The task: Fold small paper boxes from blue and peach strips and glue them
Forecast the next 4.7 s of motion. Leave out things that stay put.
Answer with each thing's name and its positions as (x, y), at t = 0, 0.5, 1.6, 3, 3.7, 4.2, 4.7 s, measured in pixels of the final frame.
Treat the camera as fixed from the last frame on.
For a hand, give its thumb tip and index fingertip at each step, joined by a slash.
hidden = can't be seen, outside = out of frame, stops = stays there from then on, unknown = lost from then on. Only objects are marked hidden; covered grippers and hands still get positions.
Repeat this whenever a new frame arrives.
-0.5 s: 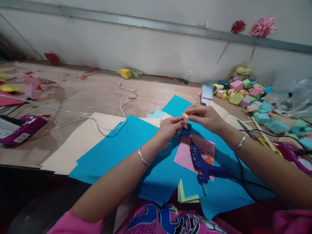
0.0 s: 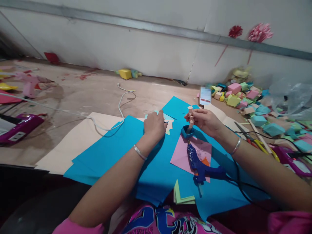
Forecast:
blue and peach paper box assembly: (189, 127) (203, 121) (193, 133) hidden hidden hidden hidden
small peach paper box: hidden (177, 115) (175, 117) (173, 114) (177, 108) (174, 106) (174, 106)
left hand: (165, 123)/(162, 112) (182, 126)/(178, 105) (176, 117)/(176, 114) (172, 111)/(171, 116) (172, 104)/(177, 106) (171, 104)/(174, 109) (171, 104)/(174, 108)
right hand: (191, 114)/(190, 115) (198, 107)/(200, 108) (190, 119)/(193, 119) (176, 116)/(175, 118) (178, 119)/(176, 114) (177, 121)/(173, 113) (175, 119)/(172, 116)

